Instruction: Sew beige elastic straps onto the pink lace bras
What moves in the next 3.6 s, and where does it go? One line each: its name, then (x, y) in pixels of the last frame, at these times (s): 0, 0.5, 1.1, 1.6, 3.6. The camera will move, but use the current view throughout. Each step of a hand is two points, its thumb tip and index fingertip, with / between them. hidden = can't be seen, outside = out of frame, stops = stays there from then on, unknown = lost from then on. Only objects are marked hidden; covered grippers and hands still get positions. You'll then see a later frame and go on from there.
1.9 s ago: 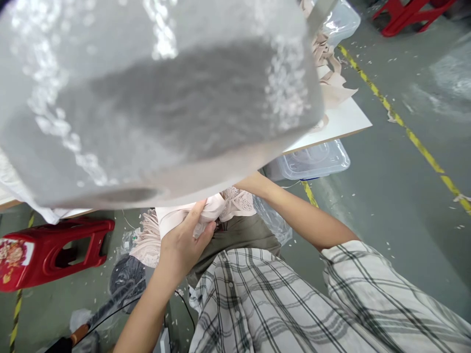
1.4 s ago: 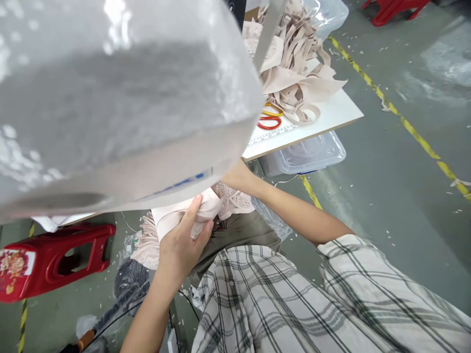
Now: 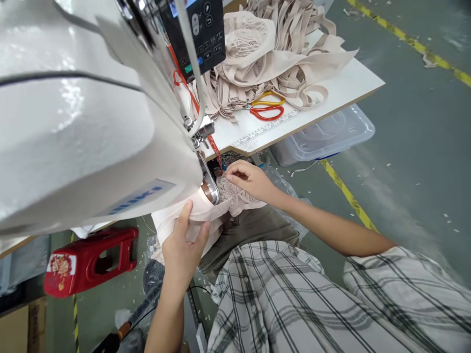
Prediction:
pink lace bra: (213, 208) (216, 214) (243, 219) (231, 227) (258, 179)
left hand: (203, 222)/(189, 203) (241, 248)/(212, 220) (240, 245)/(243, 223) (228, 255)/(232, 269) (233, 209)/(228, 197)
right hand: (227, 176)/(227, 179) (223, 214)/(225, 212) (250, 236)/(261, 242) (246, 239)/(246, 241) unknown

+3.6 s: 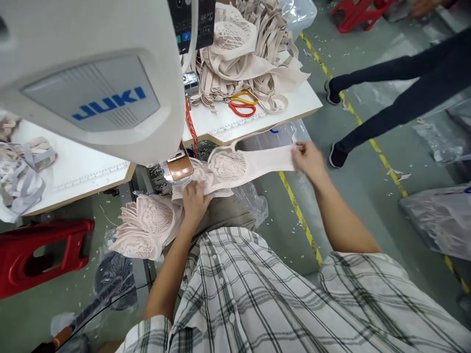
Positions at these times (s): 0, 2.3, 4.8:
pink lace bra: (228, 169) (233, 199) (192, 190)
left hand: (203, 195)/(200, 184) (213, 187)/(213, 196) (178, 175)/(185, 170)

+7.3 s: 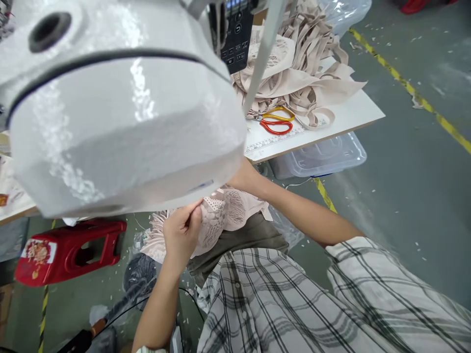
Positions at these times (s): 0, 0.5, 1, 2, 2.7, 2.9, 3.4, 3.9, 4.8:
pink lace bra: (219, 214) (220, 214) (219, 211) (221, 212) (212, 216) (212, 216) (222, 216) (223, 234) (239, 234)
beige elastic strap: hidden hidden hidden hidden hidden hidden (237, 189) (259, 263) (262, 250)
left hand: (197, 209)/(202, 200) (197, 206)/(201, 198) (197, 206)/(200, 196) (194, 206)/(198, 197) (183, 206)/(185, 199) (182, 205)/(182, 198) (200, 216)/(193, 208) (198, 228)/(203, 235) (223, 243)/(228, 235)

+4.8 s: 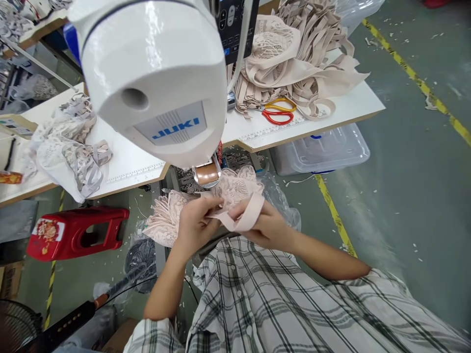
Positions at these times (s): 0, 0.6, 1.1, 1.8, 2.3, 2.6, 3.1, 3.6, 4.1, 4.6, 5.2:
pink lace bra: (232, 201) (264, 209) (245, 197) (234, 214) (234, 215) (231, 218) (235, 219) (228, 216) (234, 210) (230, 212) (225, 194)
beige elastic strap: (250, 214) (262, 159) (316, 160) (230, 202) (231, 200) (224, 206) (223, 207) (220, 201) (223, 192) (225, 194) (212, 171)
left hand: (217, 211)/(222, 204) (241, 219)/(230, 227) (198, 191)/(200, 198) (230, 206)/(231, 202) (217, 205)/(223, 200) (219, 209)/(223, 209) (221, 204)/(220, 208) (215, 198)/(217, 202) (218, 202)/(222, 201) (218, 197)/(221, 196) (202, 187)/(204, 181)
right hand: (236, 229)/(231, 227) (287, 152)/(287, 157) (432, 102)/(420, 125) (233, 206)/(233, 201) (234, 202)/(232, 202) (229, 219)/(228, 223) (226, 210)/(224, 215) (224, 207)/(219, 210) (225, 190)/(226, 196) (228, 198)/(227, 205) (213, 170)/(216, 178)

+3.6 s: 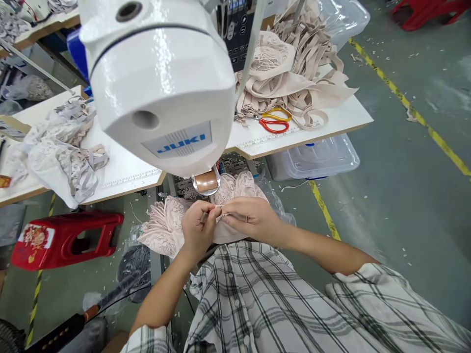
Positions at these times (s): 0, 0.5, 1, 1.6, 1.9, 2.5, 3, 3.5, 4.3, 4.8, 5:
pink lace bra: (228, 226) (234, 219) (230, 221) (224, 203) (224, 202) (218, 199) (226, 192) (227, 191) (228, 189) (227, 191) (225, 191)
beige elastic strap: (220, 210) (223, 202) (225, 203) (212, 179) (212, 179) hidden hidden hidden hidden hidden hidden
left hand: (215, 207)/(217, 211) (218, 212)/(222, 211) (218, 206)/(221, 205) (201, 195)/(203, 189) (194, 196)/(205, 186) (192, 193)/(205, 184) (202, 191)/(205, 180) (201, 190)/(204, 183) (204, 191)/(206, 182) (203, 193)/(204, 180) (200, 195)/(196, 185)
right hand: (224, 217)/(219, 219) (225, 200)/(225, 205) (228, 207)/(227, 214) (213, 179)/(216, 187) (213, 177)/(219, 186) (219, 188)/(219, 167) (217, 171)/(207, 168) (214, 168)/(202, 163) (218, 167)/(205, 163) (217, 168)/(207, 162) (217, 171)/(209, 158)

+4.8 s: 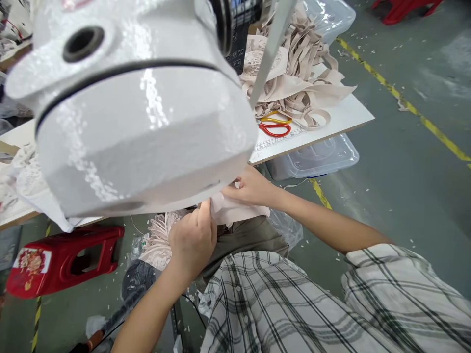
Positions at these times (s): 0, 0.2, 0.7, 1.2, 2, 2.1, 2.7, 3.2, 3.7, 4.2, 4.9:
pink lace bra: (234, 210) (231, 210) (239, 254) (206, 243) (229, 235) (233, 231) (235, 235) (223, 243) (218, 241) (217, 240) (230, 238)
beige elastic strap: hidden hidden (210, 233) (186, 223) (202, 219) (210, 216) (207, 221) (208, 229) (203, 224) (204, 224) (195, 224)
red and yellow scissors: (272, 124) (272, 124) (272, 124) (272, 124) (272, 124) (272, 124) (280, 164) (232, 240) (238, 244) (230, 241) (265, 147)
left hand: (207, 213)/(208, 198) (204, 217)/(199, 204) (203, 238)/(211, 242) (183, 232)/(184, 236) (204, 223)/(207, 232) (204, 221)/(207, 231) (204, 222)/(211, 224) (209, 227)/(217, 231) (200, 224)/(203, 235) (200, 225)/(204, 233) (190, 224)/(197, 224)
right hand: (220, 186)/(209, 179) (220, 188)/(211, 175) (228, 257)/(238, 263) (193, 228)/(195, 227) (211, 229)/(208, 229) (224, 211)/(218, 210) (284, 171)/(283, 160) (239, 239)/(233, 225) (246, 249)/(238, 230) (236, 239)/(226, 226) (261, 146)/(262, 146)

